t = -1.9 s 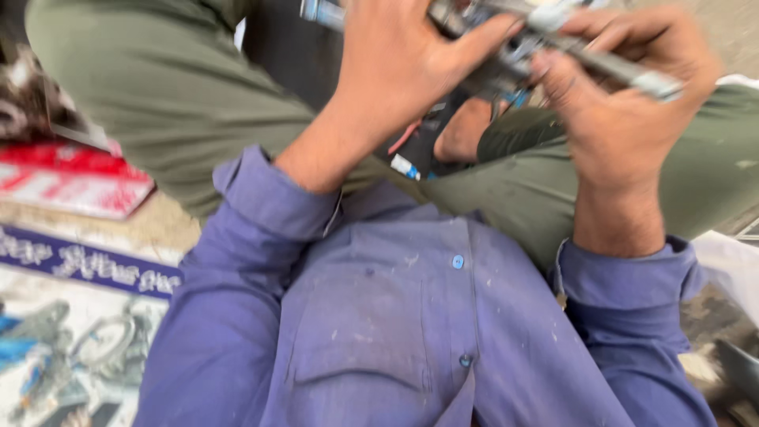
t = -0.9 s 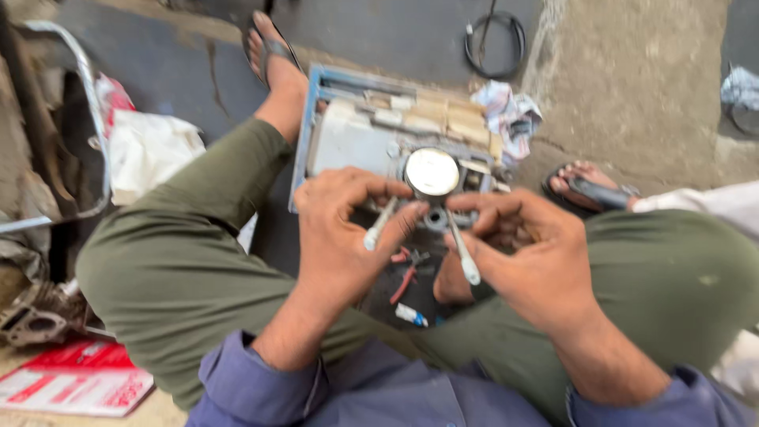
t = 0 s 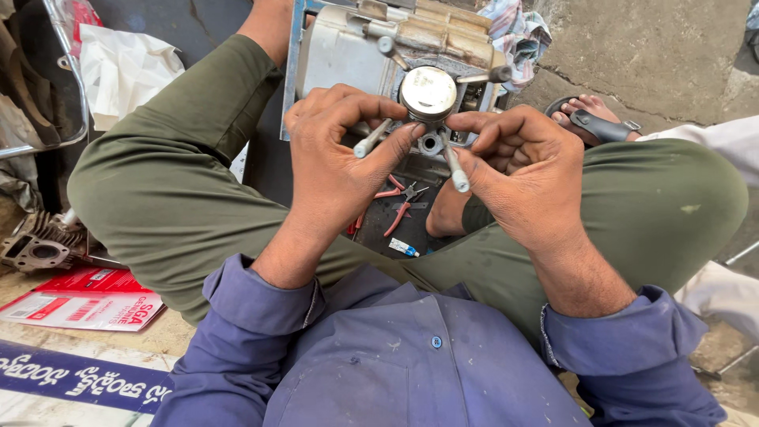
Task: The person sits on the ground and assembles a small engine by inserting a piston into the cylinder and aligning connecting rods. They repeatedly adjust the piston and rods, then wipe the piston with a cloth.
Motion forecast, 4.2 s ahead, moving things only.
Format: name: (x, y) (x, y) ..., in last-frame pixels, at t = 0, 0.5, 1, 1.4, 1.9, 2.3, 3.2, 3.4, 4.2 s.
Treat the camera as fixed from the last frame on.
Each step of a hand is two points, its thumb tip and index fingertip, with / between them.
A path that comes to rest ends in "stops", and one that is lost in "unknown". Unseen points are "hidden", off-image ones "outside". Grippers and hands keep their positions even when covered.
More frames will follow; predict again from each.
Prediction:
round metal piston: (427, 94) (432, 89) (430, 90) (428, 95) (432, 91) (433, 92) (433, 87) (428, 93) (431, 110)
left hand: (419, 135)/(399, 120) (419, 128)/(404, 120) (408, 129)/(398, 110) (393, 150)/(389, 55) (412, 144)/(384, 55) (413, 133)/(387, 32) (407, 132)/(395, 67) (400, 129)/(392, 74) (397, 119)/(400, 93)
right hand: (460, 153)/(480, 148) (450, 146)/(482, 139) (454, 145)/(485, 141) (478, 124)/(494, 112) (475, 118)/(487, 100) (469, 116)/(484, 100) (468, 124)/(483, 96) (468, 123)/(482, 99) (466, 132)/(470, 115)

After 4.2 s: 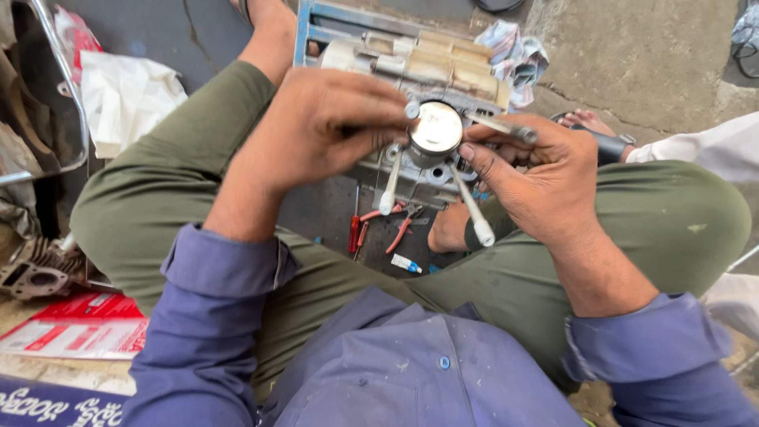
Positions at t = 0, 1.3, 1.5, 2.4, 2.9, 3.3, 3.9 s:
round metal piston: (435, 130) (426, 128) (429, 121) (434, 128) (459, 113) (464, 110) (470, 111)
left hand: (403, 141)/(407, 116) (390, 140)/(393, 118) (391, 159)/(390, 107) (422, 157)/(406, 100) (439, 164)/(433, 91) stops
right hand: (470, 151)/(473, 134) (466, 168)/(469, 122) (458, 175)/(453, 68) (435, 163)/(436, 91) (450, 150)/(481, 52) (452, 143)/(514, 63) (446, 141)/(529, 69)

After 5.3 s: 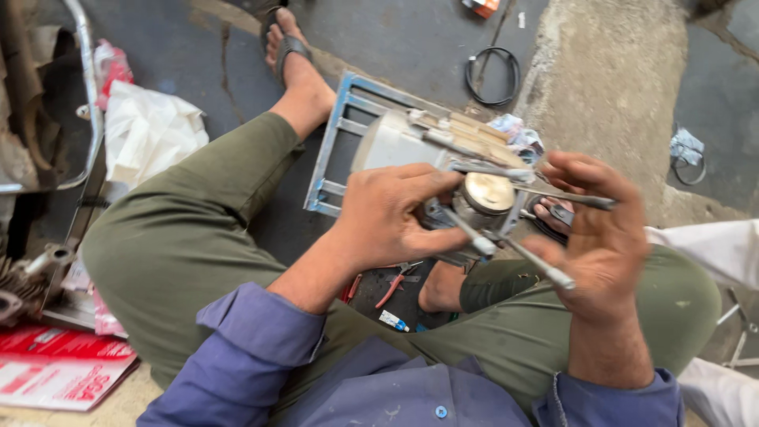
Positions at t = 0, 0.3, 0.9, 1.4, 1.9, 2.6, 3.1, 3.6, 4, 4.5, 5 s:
round metal piston: (487, 195) (474, 195) (464, 195) (475, 188) (482, 186) (480, 198) stops
left hand: (468, 233)/(461, 183) (467, 236)/(453, 183) (456, 235)/(452, 176) (458, 233)/(450, 174) (450, 200)/(455, 169) (439, 201)/(464, 172) (441, 226)/(470, 169) (462, 227)/(459, 174) (458, 226)/(459, 176) (446, 222)/(462, 178) (447, 221)/(459, 175)
right hand: (531, 239)/(576, 169) (505, 230)/(505, 210) (491, 221)/(484, 208) (505, 214)/(495, 202) (512, 208)/(504, 203) (495, 241)/(497, 184) (457, 230)/(496, 181) (463, 228)/(487, 185) stops

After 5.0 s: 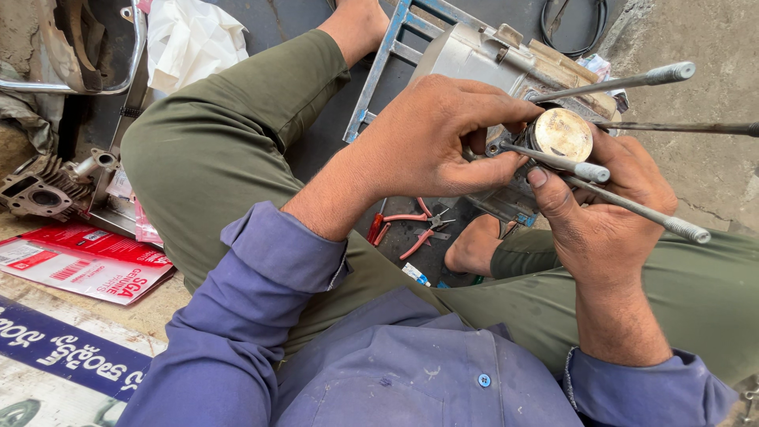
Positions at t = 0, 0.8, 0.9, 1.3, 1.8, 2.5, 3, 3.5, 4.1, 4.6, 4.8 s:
left hand: (512, 164)/(537, 110) (519, 164)/(540, 110) (518, 164)/(540, 114) (529, 173)/(541, 118) (516, 169)/(541, 109) (533, 177)/(545, 99) (534, 166)/(543, 106) (527, 167)/(542, 107) (529, 167)/(543, 107) (527, 168)/(545, 109) (531, 171)/(552, 106)
right hand: (529, 175)/(567, 127) (529, 171)/(569, 124) (529, 171)/(569, 124) (529, 175)/(566, 127) (531, 176)/(570, 126) (552, 172)/(601, 135) (564, 169)/(607, 133) (560, 167)/(602, 131) (566, 170)/(605, 138) (568, 171)/(604, 136) (565, 172)/(607, 132)

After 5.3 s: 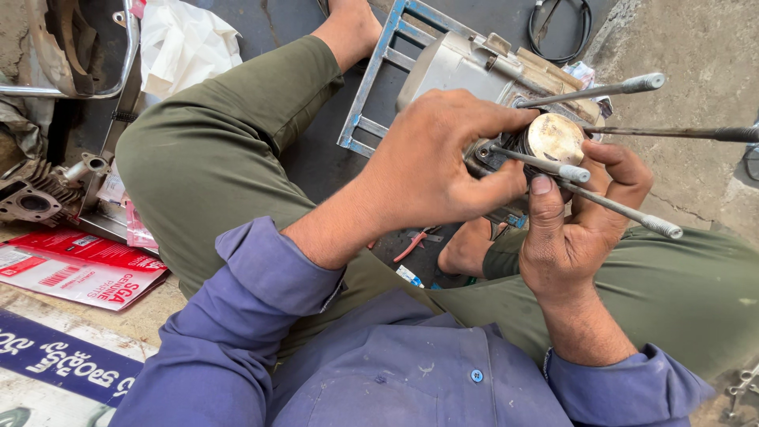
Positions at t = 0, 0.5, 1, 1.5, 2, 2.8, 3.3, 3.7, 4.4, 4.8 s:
left hand: (524, 174)/(532, 117) (515, 173)/(535, 115) (523, 173)/(533, 118) (510, 190)/(546, 109) (513, 180)/(545, 114) (516, 171)/(531, 114) (521, 173)/(535, 116) (512, 173)/(531, 116) (511, 175)/(527, 119) (508, 188)/(536, 113)
right hand: (542, 181)/(543, 159) (539, 184)/(553, 158) (540, 190)/(575, 158) (534, 188)/(594, 140) (534, 187)/(571, 125) (531, 178)/(558, 132) (530, 179)/(564, 131) (528, 182)/(564, 131) (528, 182)/(565, 131) (531, 183)/(558, 132)

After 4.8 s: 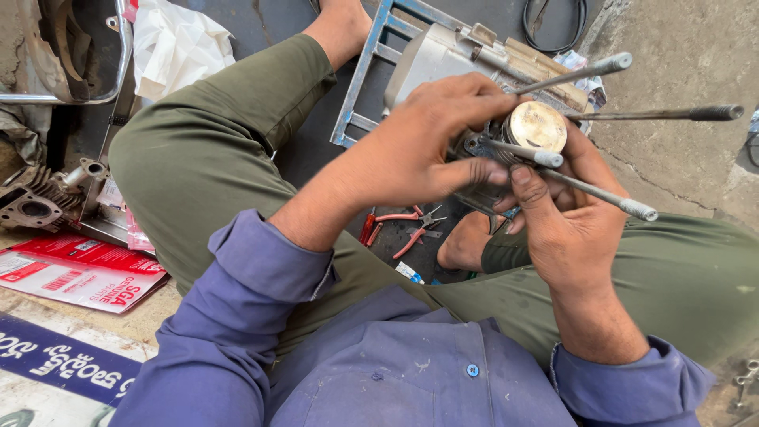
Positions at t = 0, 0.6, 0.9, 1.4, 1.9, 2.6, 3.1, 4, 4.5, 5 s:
round metal piston: (535, 129) (540, 132) (543, 145) (546, 147) (545, 148) (543, 143) (538, 145) (537, 148) (534, 142) (535, 137)
left hand: (497, 177)/(522, 99) (505, 181)/(517, 113) (503, 186)/(525, 116) (504, 187)/(525, 119) (504, 191)/(524, 125) (486, 186)/(521, 103) (506, 180)/(517, 116) (499, 181)/(518, 117) (483, 164)/(517, 109) (490, 161)/(517, 105)
right hand: (520, 171)/(547, 118) (523, 170)/(582, 137) (514, 175)/(578, 144) (520, 176)/(580, 140) (521, 177)/(579, 141) (521, 179)/(578, 137) (516, 185)/(568, 139) (512, 188)/(565, 142) (501, 184)/(549, 129) (501, 169)/(542, 130)

